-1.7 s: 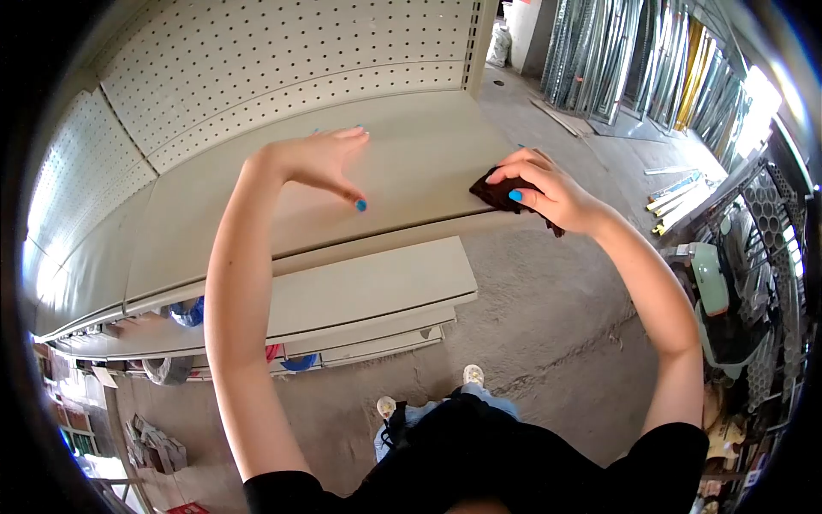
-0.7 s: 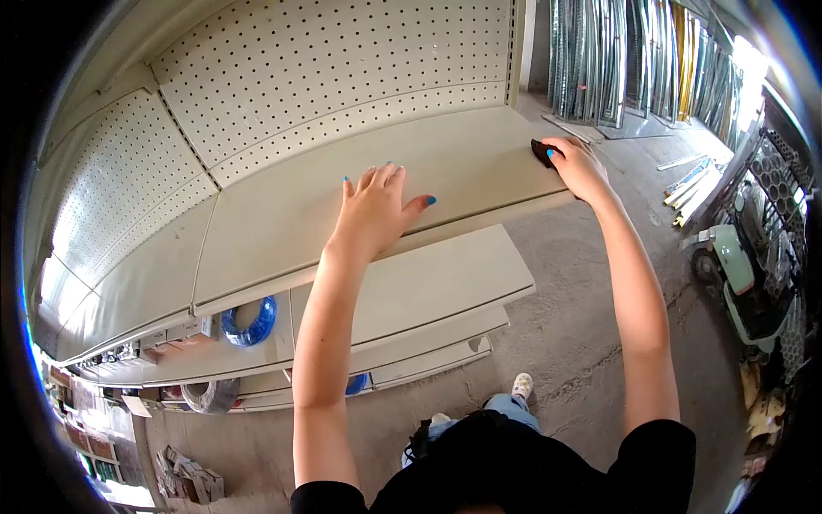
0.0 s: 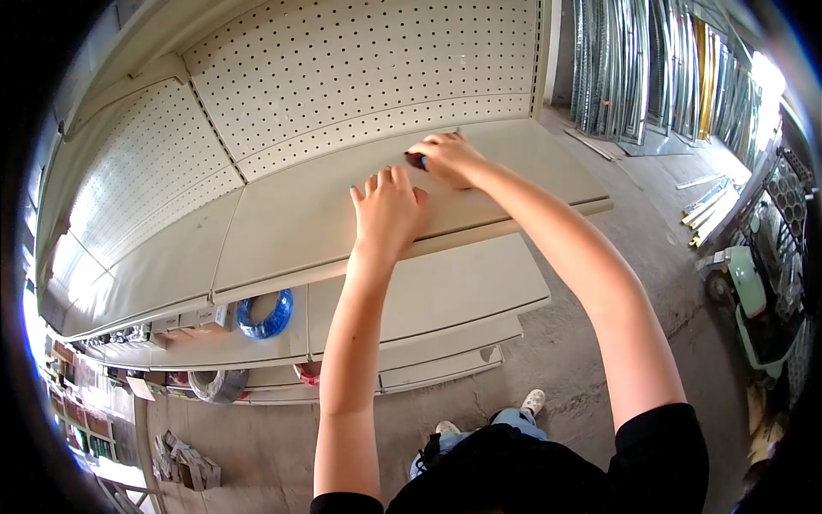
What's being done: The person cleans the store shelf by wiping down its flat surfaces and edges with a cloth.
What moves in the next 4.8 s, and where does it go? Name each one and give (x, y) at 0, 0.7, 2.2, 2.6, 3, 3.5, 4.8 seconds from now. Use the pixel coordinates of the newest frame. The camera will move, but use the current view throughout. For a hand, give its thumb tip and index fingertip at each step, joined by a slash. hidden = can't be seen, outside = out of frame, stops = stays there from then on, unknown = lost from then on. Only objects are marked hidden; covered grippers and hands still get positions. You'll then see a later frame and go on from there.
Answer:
dark brown cleaning cloth: (420, 159) (547, 162) (492, 173) (424, 193) (537, 168) (460, 177) (379, 204)
left hand: (410, 192)/(396, 181) (403, 193)/(388, 183) (409, 192)/(396, 181) (398, 194)/(387, 181) (399, 194)/(390, 181) (399, 192)/(389, 178) (394, 205)/(388, 184)
right hand: (429, 163)/(413, 157) (557, 163)/(542, 152) (494, 175)/(492, 163) (438, 195)/(430, 177) (549, 165)/(538, 151) (429, 188)/(442, 161) (529, 167)/(517, 158)

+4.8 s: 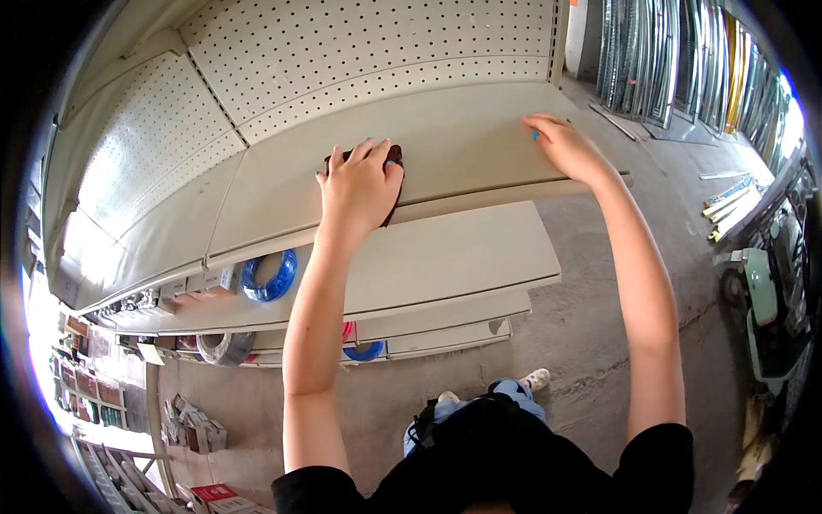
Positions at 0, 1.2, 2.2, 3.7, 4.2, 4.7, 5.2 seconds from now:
dark brown cleaning cloth: (372, 164) (347, 161) (327, 188) (313, 186) (445, 148) (319, 186) (437, 152)
left hand: (388, 165)/(384, 144) (380, 157)/(368, 145) (329, 174)/(328, 153) (343, 183)/(339, 162) (475, 153)/(465, 134) (332, 185)/(329, 160) (478, 152)/(464, 148)
right hand: (541, 132)/(529, 121) (541, 132)/(528, 119) (579, 93)/(577, 85) (521, 132)/(513, 110) (521, 146)/(508, 131) (521, 142)/(511, 113) (517, 142)/(508, 112)

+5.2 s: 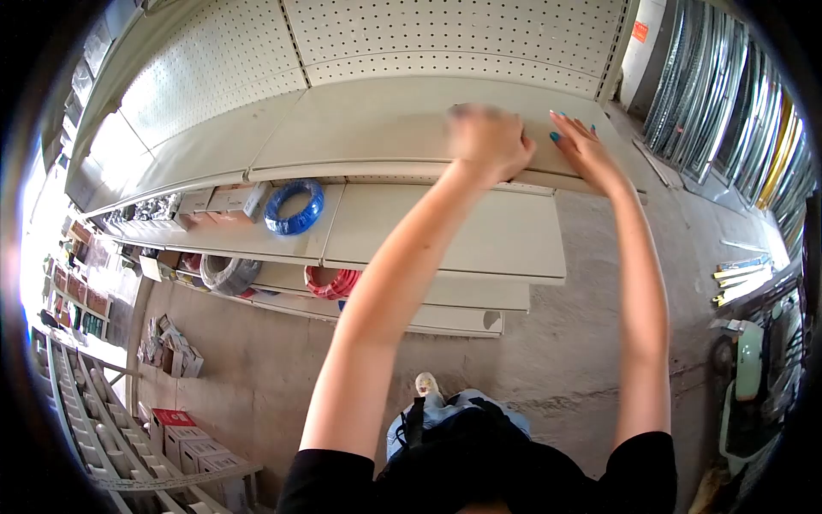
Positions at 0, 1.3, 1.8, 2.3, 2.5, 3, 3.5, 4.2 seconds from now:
dark brown cleaning cloth: (485, 128) (344, 136) (370, 123) (387, 121) (327, 129) (348, 125) (390, 124) (306, 118)
left hand: (521, 137)/(508, 132) (352, 139)/(357, 121) (396, 133)/(395, 119) (403, 129)/(407, 118) (339, 130)/(347, 120) (365, 130)/(372, 115) (414, 130)/(414, 119) (322, 116)/(323, 107)
right hand: (554, 140)/(553, 114) (407, 115)/(420, 96) (420, 99)/(421, 86) (434, 99)/(438, 84) (426, 104)/(431, 84) (412, 108)/(419, 88) (420, 103)/(427, 88) (407, 110)/(417, 95)

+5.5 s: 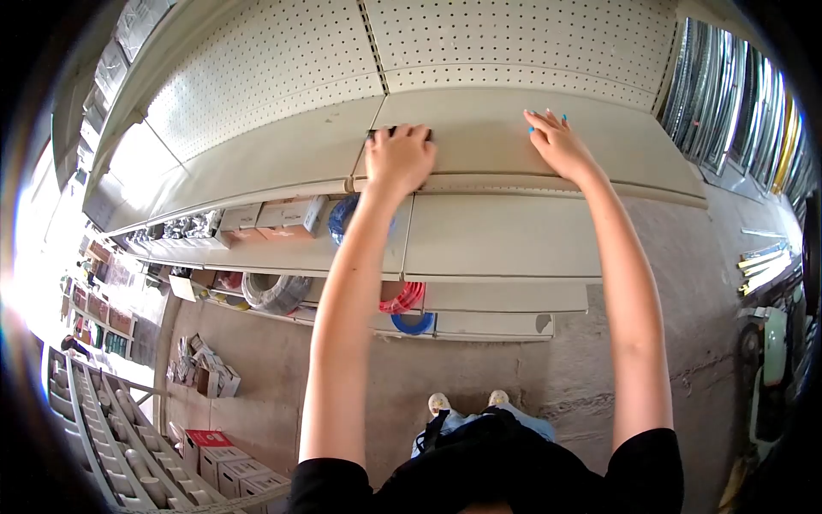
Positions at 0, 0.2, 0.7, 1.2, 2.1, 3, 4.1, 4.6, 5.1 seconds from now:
dark brown cleaning cloth: (401, 144) (479, 138) (482, 142) (377, 148) (424, 151) (411, 111) (406, 134) (381, 170) (529, 157)
left hand: (425, 143)/(421, 129) (510, 147)/(501, 135) (504, 148)/(498, 137) (399, 146)/(395, 133) (455, 156)/(443, 135) (430, 117)/(428, 99) (429, 139)/(419, 120) (394, 167)/(388, 157) (557, 181)/(550, 169)
right hand: (535, 130)/(529, 113) (538, 126)/(531, 108) (540, 133)/(536, 113) (532, 134)/(529, 115) (538, 131)/(534, 113) (530, 131)/(529, 110) (545, 122)/(549, 108) (538, 124)/(537, 111) (549, 119)/(541, 103)

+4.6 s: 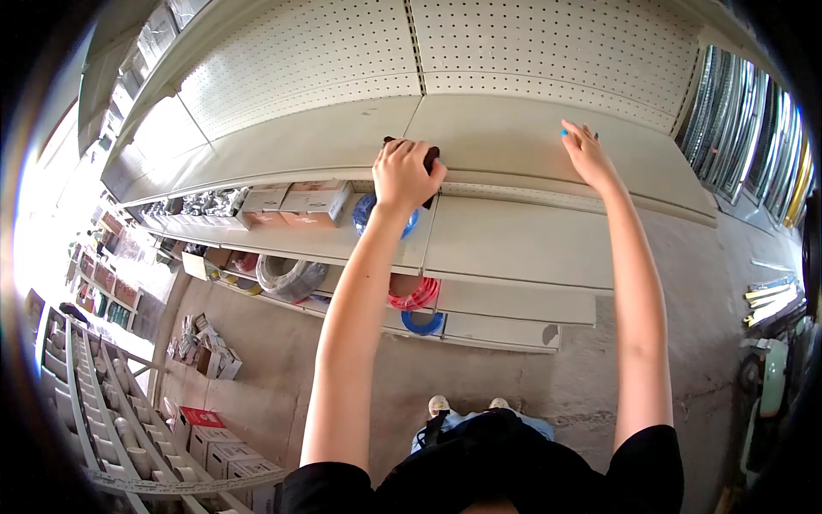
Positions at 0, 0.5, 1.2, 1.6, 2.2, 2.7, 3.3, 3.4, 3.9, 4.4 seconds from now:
dark brown cleaning cloth: (419, 162) (556, 163) (406, 158) (510, 156) (537, 172) (525, 162) (622, 186) (611, 183) (523, 166) (637, 188)
left hand: (432, 160)/(427, 151) (580, 187)/(575, 175) (420, 164)/(420, 151) (541, 174)/(537, 163) (489, 141)/(490, 129) (478, 152)/(469, 134) (485, 155)/(489, 137) (487, 157)/(491, 141) (482, 158)/(486, 136) (483, 157)/(487, 135)
right hand: (566, 134)/(565, 122) (576, 130)/(570, 115) (565, 138)/(560, 128) (567, 135)/(561, 123) (518, 174)/(531, 152) (520, 175)/(518, 157) (632, 180)/(631, 172) (620, 175)/(619, 167) (518, 171)/(517, 158) (649, 190)/(646, 175)

